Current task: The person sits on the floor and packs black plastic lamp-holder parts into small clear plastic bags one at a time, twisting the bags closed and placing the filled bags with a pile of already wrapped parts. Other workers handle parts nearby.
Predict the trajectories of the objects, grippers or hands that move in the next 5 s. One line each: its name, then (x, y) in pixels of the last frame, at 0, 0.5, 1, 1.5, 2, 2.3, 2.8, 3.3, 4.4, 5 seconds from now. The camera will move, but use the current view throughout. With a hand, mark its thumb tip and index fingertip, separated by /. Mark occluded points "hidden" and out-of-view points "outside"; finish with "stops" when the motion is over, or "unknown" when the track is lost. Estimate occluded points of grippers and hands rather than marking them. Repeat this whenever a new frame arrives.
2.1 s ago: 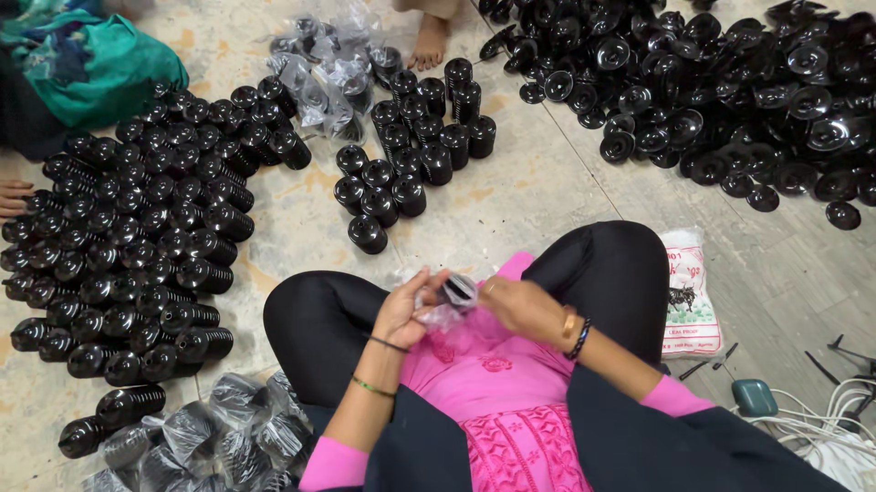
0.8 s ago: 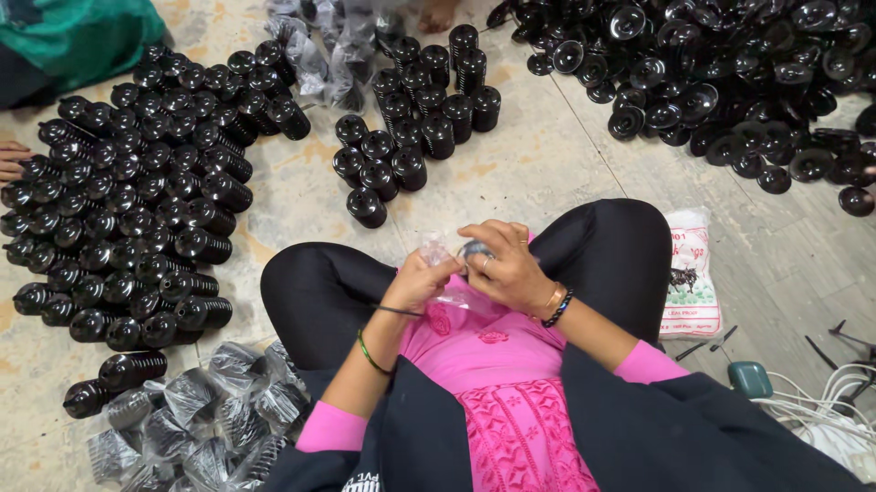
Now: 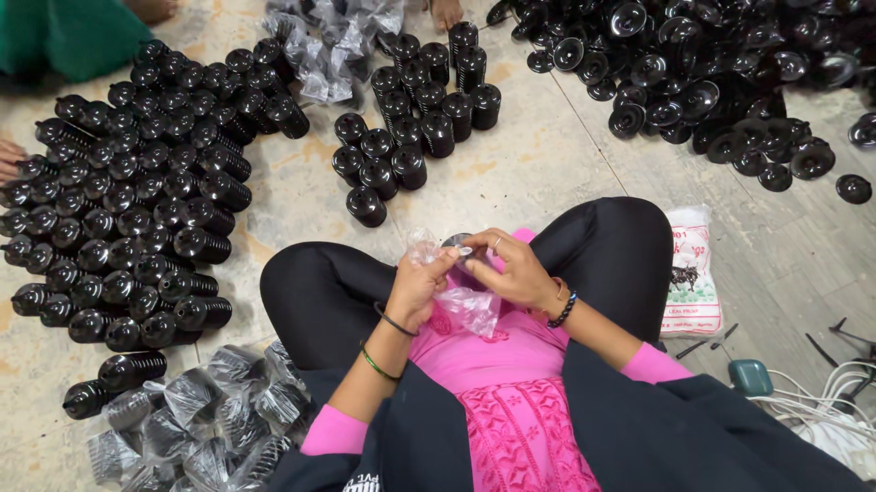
black part stack in clear bag: (458, 254) (456, 253) (474, 273) (466, 271) (468, 289) (462, 260) (464, 262) (366, 296) hidden hidden
small clear plastic bag: hidden hidden hidden hidden hidden hidden hidden hidden (418, 237) (455, 255)
left hand: (455, 251)/(454, 252) (436, 243)/(439, 248) (468, 257)/(454, 256) (458, 262)/(456, 257) (460, 268)/(457, 264) (458, 262)/(452, 254) (452, 255)/(449, 256) (331, 310)/(318, 308) (409, 201)/(432, 185) (437, 221)/(440, 218)
right hand: (469, 266)/(466, 247) (464, 274)/(469, 270) (479, 251)/(472, 246) (471, 259)/(476, 253) (474, 268)/(471, 266) (471, 268)/(472, 260) (466, 259)/(475, 258) (447, 237)/(456, 237) (436, 224)/(429, 210) (462, 221)/(459, 219)

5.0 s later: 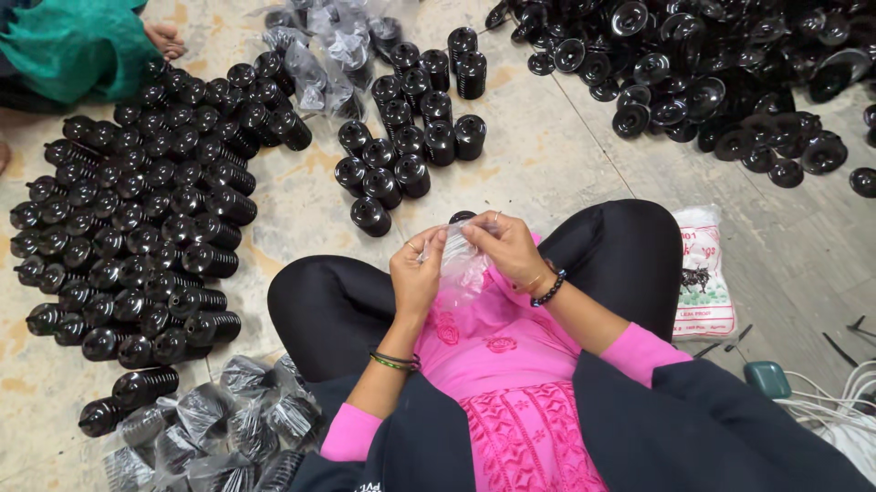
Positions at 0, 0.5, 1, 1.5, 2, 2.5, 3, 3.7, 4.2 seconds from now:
small clear plastic bag: (461, 265) (467, 269) (469, 265) (470, 266) (466, 260) (463, 267) (467, 250) (474, 272) (502, 360)
left hand: (442, 232)/(445, 228) (453, 243)/(448, 247) (459, 239)/(445, 254) (468, 250)/(455, 261) (455, 243)/(454, 265) (452, 245)/(457, 246) (461, 250)/(457, 241) (440, 251)/(451, 253) (417, 371)/(424, 367)
right hand: (467, 230)/(464, 228) (478, 231)/(472, 231) (480, 233)/(476, 236) (480, 237)/(476, 239) (476, 240)/(474, 244) (484, 232)/(482, 230) (494, 219)/(491, 222) (493, 220)/(492, 235) (576, 329)/(558, 325)

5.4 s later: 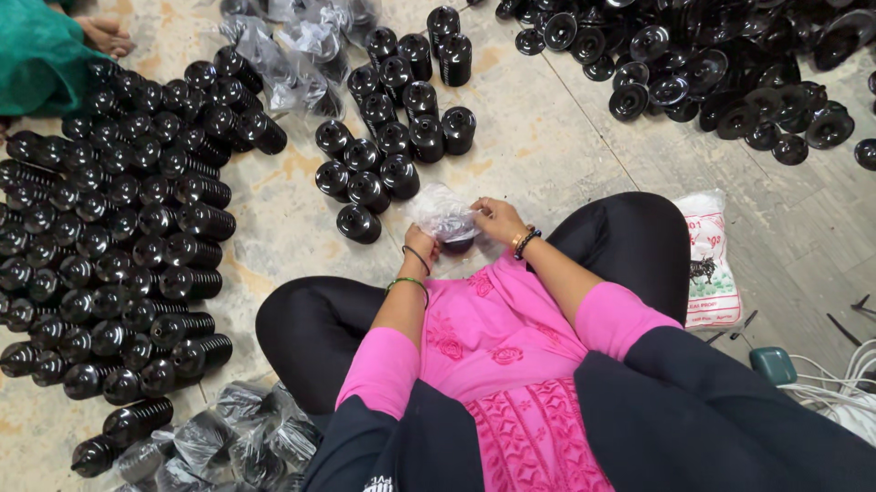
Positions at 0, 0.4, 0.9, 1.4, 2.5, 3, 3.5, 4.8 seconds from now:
small clear plastic bag: (445, 215) (439, 213) (454, 224) (461, 226) (486, 274) (469, 295) stops
stack of black plastic parts: (456, 235) (456, 235) (454, 227) (455, 227) (490, 297) (472, 323) (468, 312) (470, 311)
left hand: (435, 221)/(435, 215) (437, 211)/(438, 210) (433, 214)/(437, 226) (427, 198)/(429, 202) (471, 269)/(464, 275) (461, 269)/(451, 276) (463, 282)/(455, 284) (458, 277)/(449, 280)
right hand: (468, 210)/(467, 206) (471, 199)/(476, 205) (468, 210)/(464, 219) (461, 228)/(462, 219) (487, 266)/(488, 261) (468, 282)/(465, 273) (468, 288)/(461, 282) (470, 284)/(469, 271)

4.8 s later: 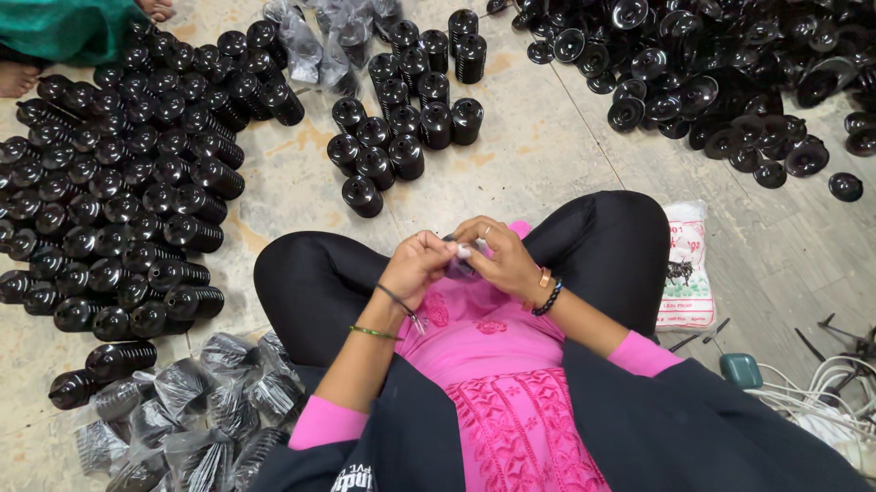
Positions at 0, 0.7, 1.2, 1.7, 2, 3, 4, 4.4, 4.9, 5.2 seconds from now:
small clear plastic bag: (460, 260) (441, 239) (461, 248) (466, 242) (447, 279) (422, 230) hidden hidden hidden hidden
stack of black plastic parts: (460, 260) (441, 238) (461, 251) (466, 242) (445, 284) (422, 227) hidden hidden hidden hidden
stack of black plastic parts: (375, 167) (375, 167) (375, 167) (375, 167) (375, 167) (375, 167) (375, 167) (375, 167) (398, 201) (393, 209)
stack of black plastic parts: (344, 152) (344, 152) (344, 152) (344, 152) (344, 152) (344, 152) (344, 152) (344, 152) (386, 172) (384, 168)
stack of black plastic parts: (407, 156) (407, 156) (407, 156) (407, 156) (407, 156) (407, 156) (407, 156) (407, 156) (437, 195) (436, 208)
stack of black plastic parts: (374, 133) (374, 133) (374, 133) (374, 133) (374, 133) (374, 133) (374, 133) (374, 133) (421, 169) (418, 179)
stack of black plastic parts: (349, 115) (349, 115) (349, 115) (349, 115) (349, 115) (349, 115) (349, 115) (372, 104) (412, 140) (411, 142)
stack of black plastic parts: (405, 122) (405, 122) (405, 122) (405, 122) (405, 122) (405, 122) (405, 122) (405, 122) (456, 165) (457, 180)
stack of black plastic parts: (435, 124) (435, 124) (435, 124) (435, 124) (435, 124) (435, 124) (435, 124) (435, 124) (489, 161) (490, 182)
stack of black plastic parts: (465, 120) (465, 120) (465, 120) (465, 120) (465, 120) (465, 120) (465, 120) (465, 120) (535, 179) (545, 205)
stack of black plastic parts: (393, 94) (393, 94) (393, 94) (393, 94) (393, 94) (393, 94) (393, 94) (401, 87) (444, 146) (440, 154)
stack of black plastic parts: (434, 89) (434, 89) (434, 89) (434, 89) (434, 89) (434, 89) (434, 89) (434, 89) (475, 140) (479, 153)
stack of black plastic parts: (383, 68) (383, 68) (383, 68) (383, 68) (383, 68) (383, 68) (383, 68) (385, 71) (443, 124) (450, 135)
stack of black plastic parts: (413, 63) (413, 63) (413, 63) (413, 63) (413, 63) (413, 63) (413, 63) (419, 79) (463, 121) (463, 121)
stack of black plastic parts: (434, 48) (434, 48) (434, 48) (434, 48) (434, 48) (434, 48) (434, 48) (436, 57) (439, 68) (439, 68)
stack of black plastic parts: (463, 27) (463, 27) (463, 27) (463, 27) (463, 27) (463, 27) (463, 27) (461, 27) (490, 131) (507, 134)
stack of black plastic parts: (469, 57) (469, 57) (469, 57) (469, 57) (469, 57) (469, 57) (469, 57) (471, 56) (514, 152) (516, 161)
left hand: (451, 247)/(442, 250) (417, 227)/(419, 238) (464, 253)/(455, 256) (452, 242)/(445, 245) (454, 253)/(445, 255) (405, 241)/(397, 247) (326, 123)/(337, 126) (353, 78)/(377, 82) (411, 129)/(429, 136) (377, 52)/(389, 62)
right hand: (462, 251)/(462, 239) (464, 252)/(466, 249) (470, 245)/(468, 238) (468, 252)/(470, 246) (464, 261)/(464, 259) (442, 243)/(448, 238) (510, 9)/(502, 24) outside/(449, 29) (516, 113)/(492, 140) (545, 118)/(522, 144)

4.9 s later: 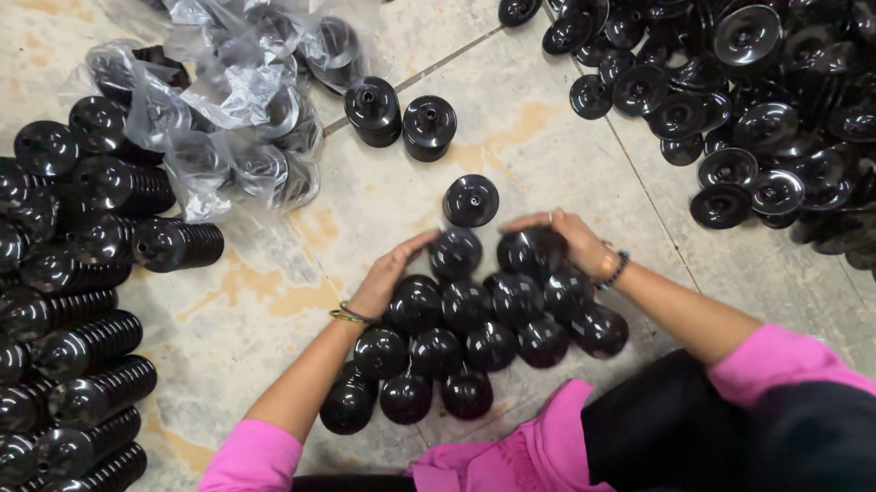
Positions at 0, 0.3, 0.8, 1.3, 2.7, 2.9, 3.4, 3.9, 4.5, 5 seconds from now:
stack of black plastic parts: (467, 392) (464, 414) stops
stack of black plastic parts: (437, 353) (431, 376) stops
stack of black plastic parts: (415, 301) (410, 325) stops
stack of black plastic parts: (490, 344) (492, 376) stops
stack of black plastic parts: (543, 340) (541, 380) stops
stack of black plastic parts: (600, 329) (604, 342) (604, 342) (604, 342) (615, 337) (572, 345) (567, 369) stops
stack of black plastic parts: (467, 306) (462, 338) stops
stack of black plastic parts: (516, 298) (525, 322) stops
stack of black plastic parts: (456, 253) (472, 276) stops
stack of black plastic parts: (471, 201) (471, 201) (473, 206) (521, 264) stops
stack of black plastic parts: (372, 109) (372, 109) (406, 193) (434, 276) stops
stack of black plastic parts: (428, 126) (428, 126) (448, 166) (477, 232) stops
stack of black plastic parts: (527, 253) (560, 262) stops
stack of black plastic parts: (568, 294) (574, 319) stops
left hand: (401, 248)/(425, 232) (323, 111)/(342, 110) (379, 148)/(418, 163) (258, 299)/(276, 299) (436, 410)/(443, 428) (466, 360)/(461, 360) (424, 416)/(427, 400) (438, 434)/(435, 420) (449, 437)/(438, 417) (568, 430)/(557, 408)
right hand: (560, 210)/(516, 231) (591, 190)/(552, 215) (437, 125)/(418, 134) (590, 229)/(591, 228) (597, 359)/(601, 276) (549, 368)/(547, 319) (783, 359)/(782, 362) (731, 349)/(731, 350) (727, 343)/(734, 354) (759, 358)/(761, 362)

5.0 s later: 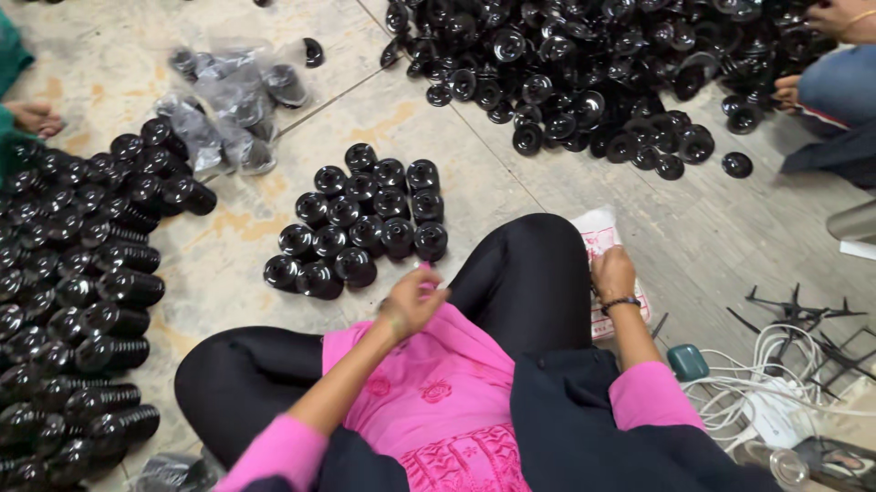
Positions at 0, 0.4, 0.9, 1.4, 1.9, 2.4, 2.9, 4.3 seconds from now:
bunch of empty plastic bags: hidden hidden (614, 292) (656, 235) (560, 256) (458, 286) (444, 299) (384, 326)
left hand: (445, 293)/(439, 283) (616, 290)/(619, 273) (595, 280)/(596, 237) (604, 273)/(599, 246) (485, 260)/(503, 256) (385, 275)/(433, 267) (396, 303)/(405, 293) (341, 280)/(364, 280)
right hand: (600, 247)/(606, 251) (580, 257)/(594, 253) (618, 273)/(620, 276) (679, 258)/(662, 260) (626, 224)/(610, 225) (509, 240)/(487, 237) (518, 269)/(478, 234) (355, 284)/(362, 288)

